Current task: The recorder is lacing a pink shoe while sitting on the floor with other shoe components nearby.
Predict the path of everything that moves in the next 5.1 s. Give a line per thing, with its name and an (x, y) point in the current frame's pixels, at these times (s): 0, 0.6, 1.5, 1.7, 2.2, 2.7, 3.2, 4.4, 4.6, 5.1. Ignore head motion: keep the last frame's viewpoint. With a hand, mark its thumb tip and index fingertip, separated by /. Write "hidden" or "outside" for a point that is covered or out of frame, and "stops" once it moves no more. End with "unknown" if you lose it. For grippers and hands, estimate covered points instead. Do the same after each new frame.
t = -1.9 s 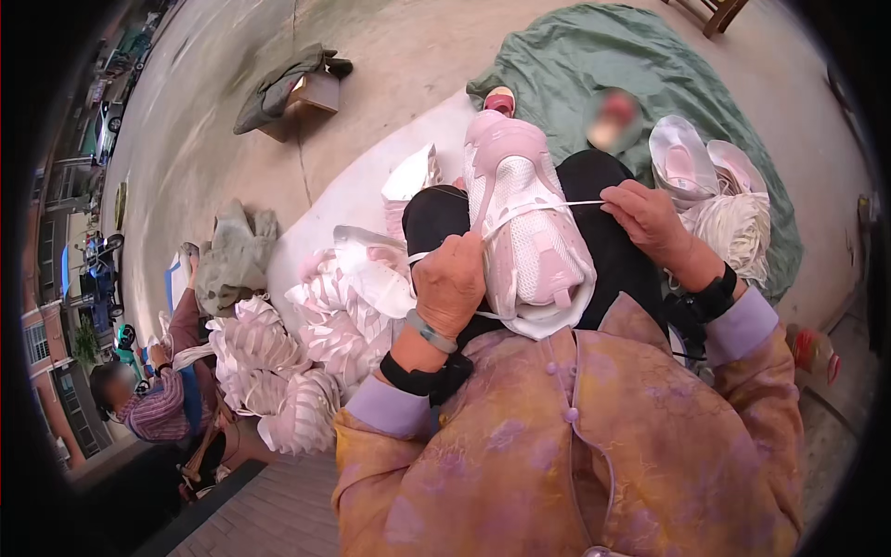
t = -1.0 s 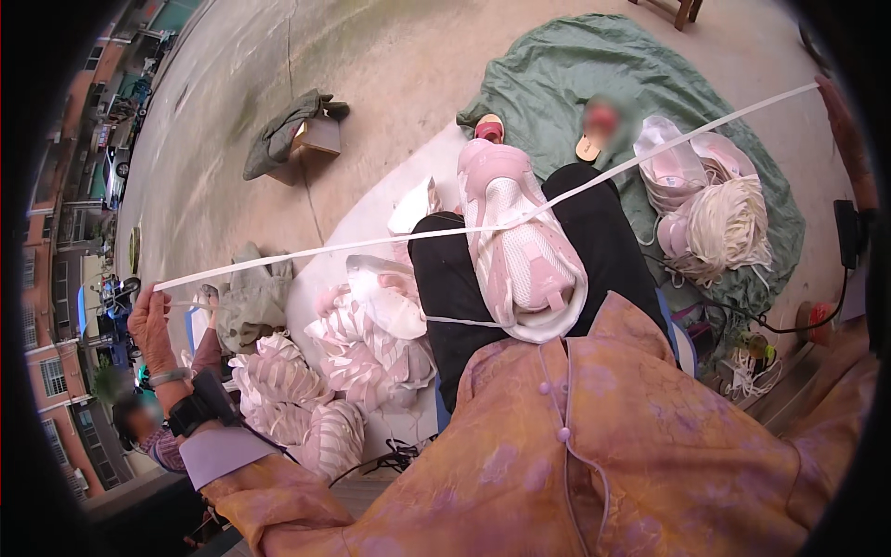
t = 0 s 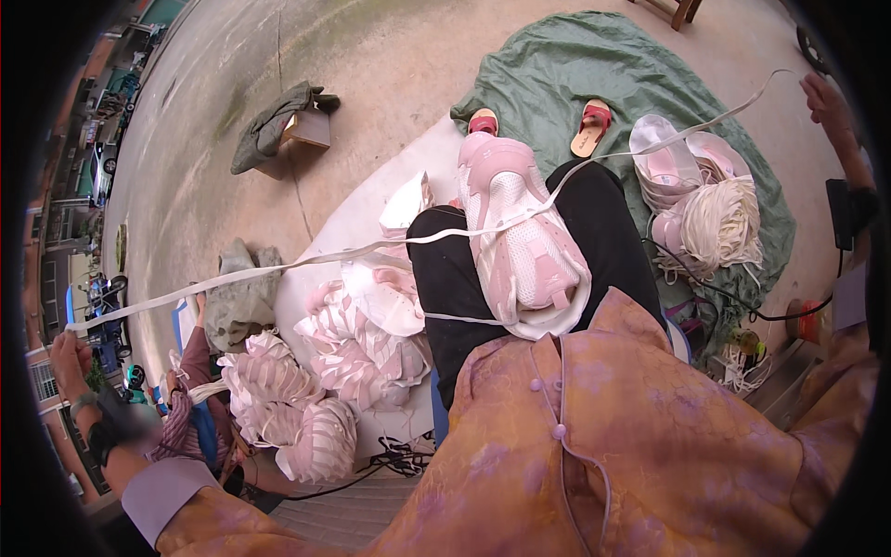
white shoelace: (511, 223) (508, 228) (501, 228) (500, 227) (503, 225) (507, 223) (488, 234) (509, 241) (517, 233) (522, 237)
left hand: (72, 334)/(76, 343) (474, 260)/(478, 270) (470, 245)/(473, 244) (469, 244)/(467, 246) (476, 233)/(468, 237) (481, 232)/(470, 235) (508, 254)/(484, 235) (486, 253)/(458, 213) (492, 253)/(451, 215) (486, 233)/(484, 211)
right hand: (798, 97)/(803, 110) (544, 218)/(544, 224) (530, 220)/(527, 210) (534, 223)/(530, 213) (537, 219)/(540, 204) (553, 209)/(549, 199) (522, 244)/(514, 238) (560, 264)/(561, 261) (704, 258)/(710, 260) (598, 242)/(594, 228)

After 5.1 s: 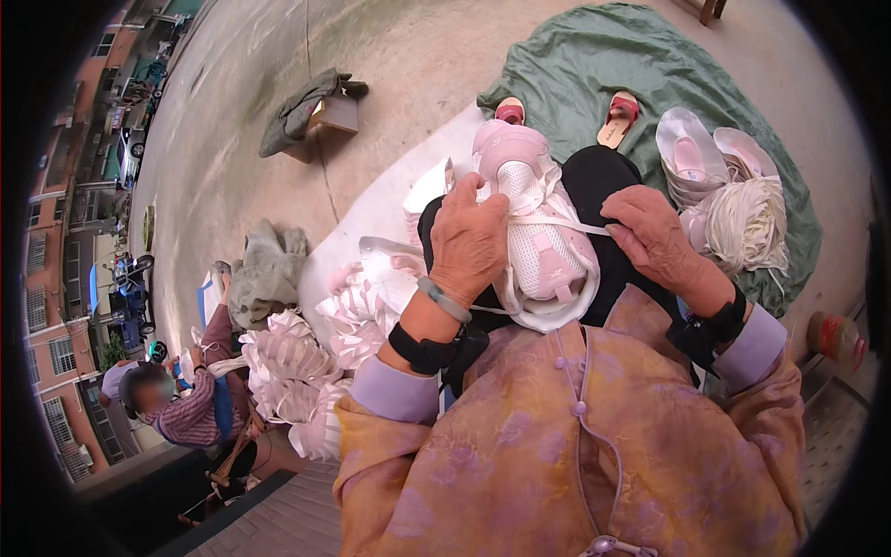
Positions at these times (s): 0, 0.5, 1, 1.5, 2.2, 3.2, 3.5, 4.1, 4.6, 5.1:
pink sneaker upper: (533, 223) (529, 221) (527, 222) (526, 225) (524, 226) (536, 216) (542, 213) (530, 201) (524, 203) (538, 221)
white shoelace: (536, 220) (525, 223) (523, 227) (533, 227) (531, 237) (557, 209) (560, 207) (555, 177) (564, 194) (542, 210)
left hand: (501, 213)/(499, 192) (478, 201)/(480, 190) (478, 208)/(480, 204) (496, 220)/(493, 212) (496, 237)/(486, 213) (554, 214)/(493, 160) (548, 206)/(517, 166) (536, 184)/(532, 184) (551, 210)/(544, 208) (530, 268)/(522, 269)
right hand: (616, 230)/(611, 216) (591, 276)/(593, 268) (723, 350)/(728, 343) (811, 287)/(810, 276) (688, 301)/(677, 285) (572, 219)/(569, 199) (579, 219)/(565, 196) (560, 180)/(552, 176) (574, 207)/(564, 188) (571, 212)/(562, 190)

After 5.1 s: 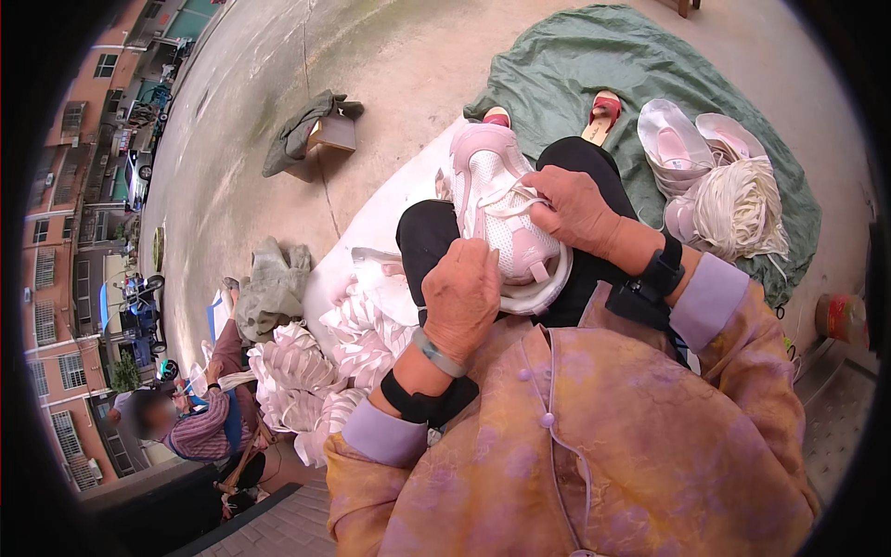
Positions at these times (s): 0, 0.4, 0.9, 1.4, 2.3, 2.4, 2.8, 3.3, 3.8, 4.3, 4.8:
white shoelace: (504, 203) (516, 194) (521, 196) (501, 212) (478, 199) (480, 199) (489, 195) (490, 196) (493, 196) (496, 198) (497, 203)
left hand: (494, 257)/(486, 260) (514, 196)/(499, 203) (512, 199)/(497, 205) (347, 379)/(344, 388) (208, 429)/(228, 437) (207, 421)/(228, 428) (213, 413)/(231, 423) (212, 418)/(230, 423) (215, 426)/(232, 431) (216, 429)/(236, 437) (214, 451)/(235, 458)
right hand: (536, 204)/(525, 184) (527, 207)/(528, 199) (527, 206)/(532, 200) (539, 214)/(540, 206) (533, 166)/(530, 169) (535, 171)/(532, 173) (536, 180)/(531, 173) (524, 180)/(529, 183) (506, 181)/(531, 182) (509, 183)/(523, 192) (522, 191)/(533, 195)

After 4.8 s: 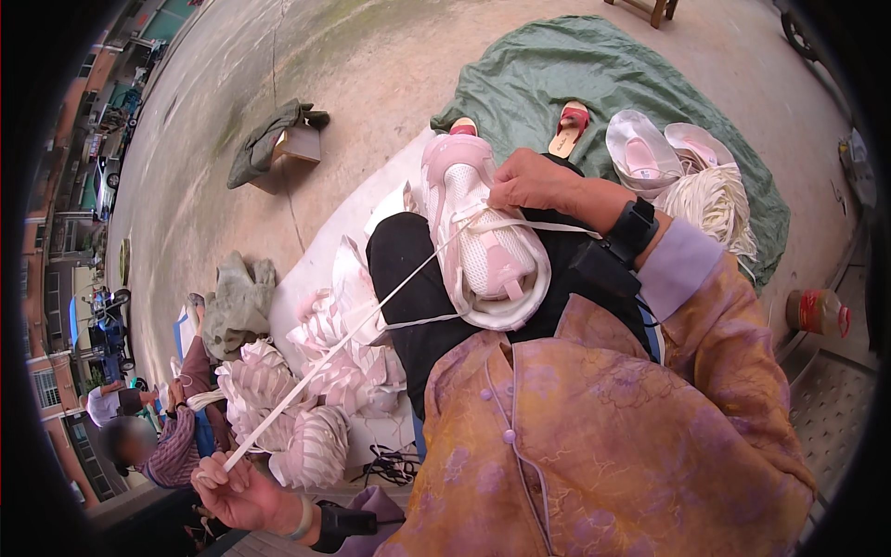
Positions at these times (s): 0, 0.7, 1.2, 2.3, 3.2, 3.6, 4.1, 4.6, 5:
left hand: (194, 481)/(216, 488) outside (213, 535)/(232, 539) (207, 474)/(211, 464) (437, 256)/(436, 245) (431, 239)/(429, 250) (456, 245)/(447, 248) (446, 264)/(450, 281) (452, 270)/(451, 292)
right hand: (497, 205)/(508, 209) (485, 200)/(498, 204) (475, 199)/(495, 205) (498, 195)/(503, 201) (514, 259)/(504, 213) (516, 249)/(502, 211) (509, 249)/(491, 218) (516, 245)/(499, 213) (519, 245)/(500, 213)

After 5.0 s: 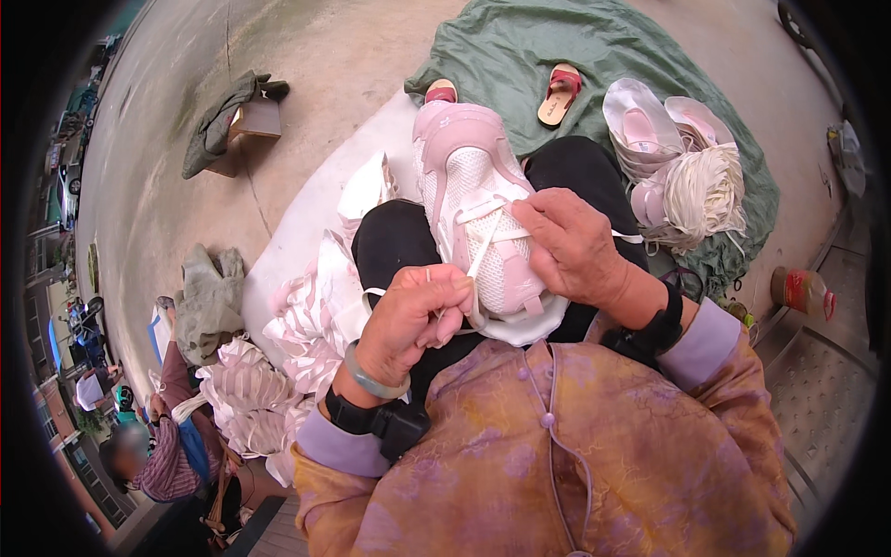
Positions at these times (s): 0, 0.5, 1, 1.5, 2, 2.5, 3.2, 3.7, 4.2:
white shoelace: (490, 214) (490, 211) (477, 213) (484, 213) (483, 211) (467, 210) (480, 214) (478, 208) (473, 193)
left hand: (464, 280)/(464, 307) (447, 265)/(450, 290) (372, 317)/(370, 331) (449, 248)/(456, 218) (475, 248)/(471, 229) (450, 225)/(443, 228) (358, 310)/(354, 319) (255, 383)/(254, 380) (200, 409)/(204, 407)
right hand: (538, 244)/(520, 208) (541, 238)/(526, 200) (536, 238)/(523, 201) (532, 233)/(525, 203) (514, 203)/(502, 195) (488, 203)/(491, 196) (595, 194)/(582, 186) (770, 156)/(769, 143) unknown

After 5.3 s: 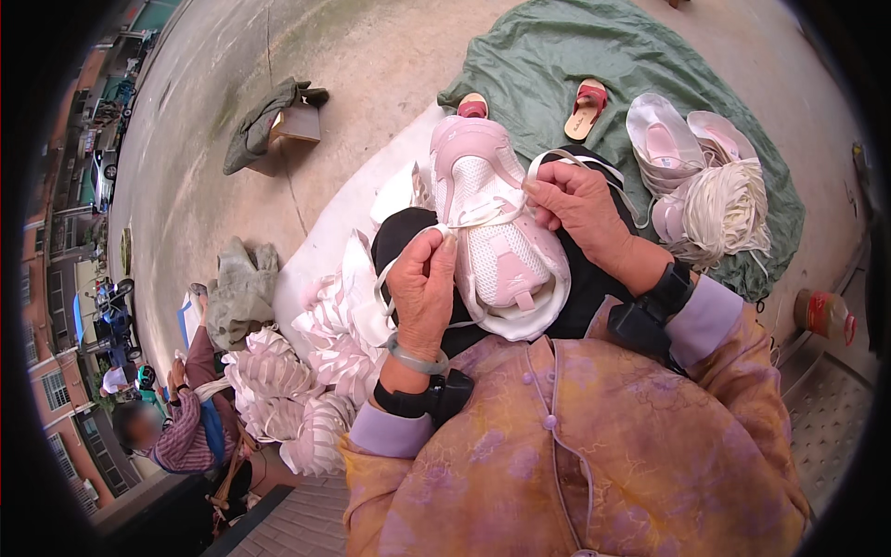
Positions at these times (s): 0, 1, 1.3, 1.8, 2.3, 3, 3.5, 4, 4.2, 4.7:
white shoelace: (487, 217) (502, 203) (501, 200) (485, 216) (484, 218) (483, 215) (456, 227) (492, 231) (511, 219) (498, 228)
left hand: (445, 239)/(448, 234) (499, 246)/(494, 240) (497, 244)/(493, 238) (421, 242)/(426, 235) (445, 234)/(453, 232) (480, 249)/(444, 223) (469, 256)/(461, 231) (467, 255)/(466, 228) (474, 252)/(472, 230) (451, 235)/(451, 212)
right hand: (527, 186)/(523, 189) (521, 204)/(522, 198) (521, 203)/(525, 198) (524, 208)/(533, 204) (519, 214)/(530, 208) (541, 198)/(548, 192) (484, 243)/(487, 237) (563, 242)/(566, 240) (735, 232)/(739, 234) (634, 240)/(630, 219)

